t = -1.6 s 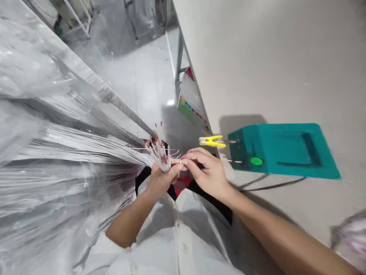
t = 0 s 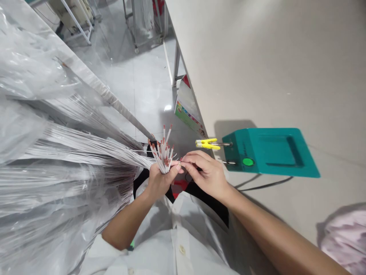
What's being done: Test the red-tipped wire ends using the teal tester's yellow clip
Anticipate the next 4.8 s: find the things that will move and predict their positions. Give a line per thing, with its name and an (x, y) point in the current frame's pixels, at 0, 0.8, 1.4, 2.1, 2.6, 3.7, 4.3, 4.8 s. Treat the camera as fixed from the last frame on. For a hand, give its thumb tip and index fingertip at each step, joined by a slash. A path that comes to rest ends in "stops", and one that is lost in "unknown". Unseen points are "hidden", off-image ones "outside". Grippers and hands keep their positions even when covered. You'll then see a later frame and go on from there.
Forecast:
bundle of white red-tipped wires: (164, 157) (166, 158) (163, 156) (176, 145) (178, 135) (167, 143) (167, 156) (177, 154)
left hand: (180, 165)/(183, 171) (182, 165)/(183, 170) (179, 162)/(182, 163) (190, 154)/(187, 143) (199, 144)/(193, 134) (186, 152)/(182, 140) (185, 171)/(186, 154) (190, 165)/(184, 178)
right hand: (186, 163)/(182, 163) (183, 162)/(180, 162) (189, 159)/(187, 163) (219, 147)/(210, 143) (220, 143)/(223, 146) (208, 153)/(202, 142) (185, 162)/(186, 168) (183, 160)/(182, 162)

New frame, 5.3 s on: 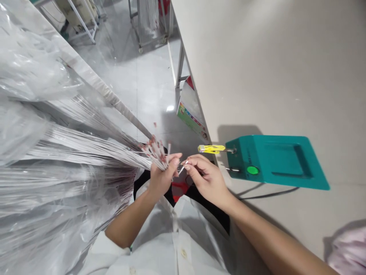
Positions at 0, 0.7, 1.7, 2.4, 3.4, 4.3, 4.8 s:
bundle of white red-tipped wires: (159, 156) (172, 159) (172, 162) (164, 159) (169, 164) (175, 165) (179, 148)
left hand: (178, 158)/(181, 155) (186, 167)/(187, 167) (188, 174)/(186, 178) (185, 169)/(187, 172) (181, 170)/(183, 174) (185, 171)/(185, 174) (192, 157)/(190, 147)
right hand: (187, 165)/(184, 168) (188, 166)/(187, 166) (188, 173)/(183, 175) (187, 164)/(184, 167) (187, 171)/(183, 169) (191, 172)/(186, 171) (226, 153)/(214, 147)

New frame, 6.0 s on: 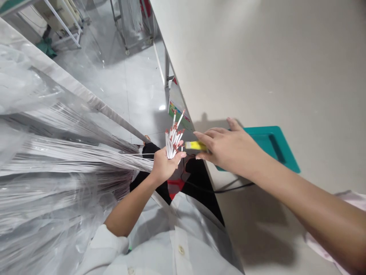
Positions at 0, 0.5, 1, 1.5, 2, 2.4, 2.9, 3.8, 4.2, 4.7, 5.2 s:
bundle of white red-tipped wires: (173, 144) (158, 152) (157, 160) (158, 157) (169, 160) (137, 159) (154, 163) (152, 161) (154, 163) (156, 163) (150, 162)
left hand: (185, 152)/(182, 142) (177, 161)/(175, 147) (174, 168)/(177, 155) (174, 165)/(170, 150) (180, 171)/(178, 176) (151, 153)/(156, 151) (169, 165)/(174, 166) (167, 165)/(171, 170) (170, 167)/(173, 172) stops
right hand: (198, 152)/(196, 136) (188, 163)/(183, 154) (175, 165)/(172, 167) (186, 162)/(181, 154) (176, 165)/(175, 170) (181, 162)/(180, 168) (180, 166)/(174, 163) (175, 163)/(174, 165) (173, 163)/(174, 166) (174, 164)/(173, 163) (175, 163)/(174, 168)

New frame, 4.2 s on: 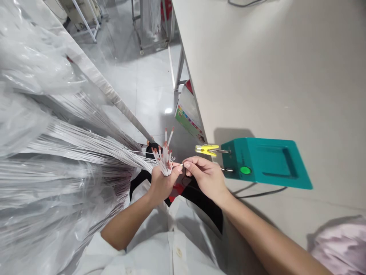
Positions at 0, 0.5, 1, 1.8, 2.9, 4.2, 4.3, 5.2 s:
bundle of white red-tipped wires: (164, 160) (166, 161) (161, 158) (168, 162) (174, 164) (177, 167) (176, 167) (159, 156)
left hand: (180, 166)/(182, 172) (182, 166)/(183, 171) (181, 167)/(183, 173) (184, 170)/(182, 180) (181, 171)/(179, 178) (182, 174)/(179, 180) (181, 173)/(178, 180) (179, 166)/(180, 171)
right hand: (184, 162)/(184, 166) (185, 163)/(184, 163) (187, 162)/(185, 167) (190, 169)/(184, 168) (190, 167)/(185, 161) (190, 170)/(184, 169) (188, 172)/(182, 171) (187, 166)/(182, 170)

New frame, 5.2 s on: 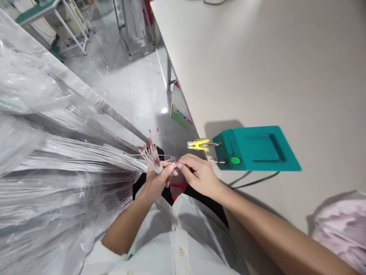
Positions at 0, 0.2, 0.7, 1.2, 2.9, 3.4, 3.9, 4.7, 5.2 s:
bundle of white red-tipped wires: (153, 158) (153, 159) (155, 161) (160, 164) (171, 144) (159, 161) (156, 165) (159, 167) (151, 164)
left hand: (173, 165)/(175, 170) (172, 165)/(173, 165) (174, 167)/(174, 173) (176, 171)/(177, 178) unknown
right hand: (180, 164)/(176, 169) (183, 160)/(176, 157) (180, 165)/(177, 165) (181, 167)/(181, 171) (184, 169)/(180, 167) (177, 160)/(175, 162) (178, 172)/(176, 175) (179, 168)/(177, 175) (180, 163)/(175, 163)

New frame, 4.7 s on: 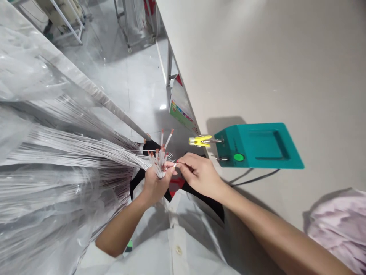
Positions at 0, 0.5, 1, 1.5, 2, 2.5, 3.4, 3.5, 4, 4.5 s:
bundle of white red-tipped wires: (160, 163) (152, 159) (165, 156) (167, 138) (174, 136) (175, 137) (164, 143) (164, 143) (171, 137) (174, 137)
left hand: (173, 167)/(175, 169) (171, 164)/(173, 165) (177, 166)/(178, 166) (185, 148)/(182, 137) (190, 147)/(186, 136) (189, 148)/(188, 136) (184, 153)/(182, 140) (184, 153)/(183, 141) (188, 148)/(186, 136) (186, 149)/(185, 137)
right hand: (180, 165)/(178, 171) (181, 159)/(176, 159) (189, 163)/(187, 165) (217, 139)/(210, 138) (219, 139)/(213, 146) (206, 144)/(200, 128) (203, 151)/(198, 138) (204, 149)/(200, 134) (207, 142)/(211, 142) (206, 147)/(201, 131)

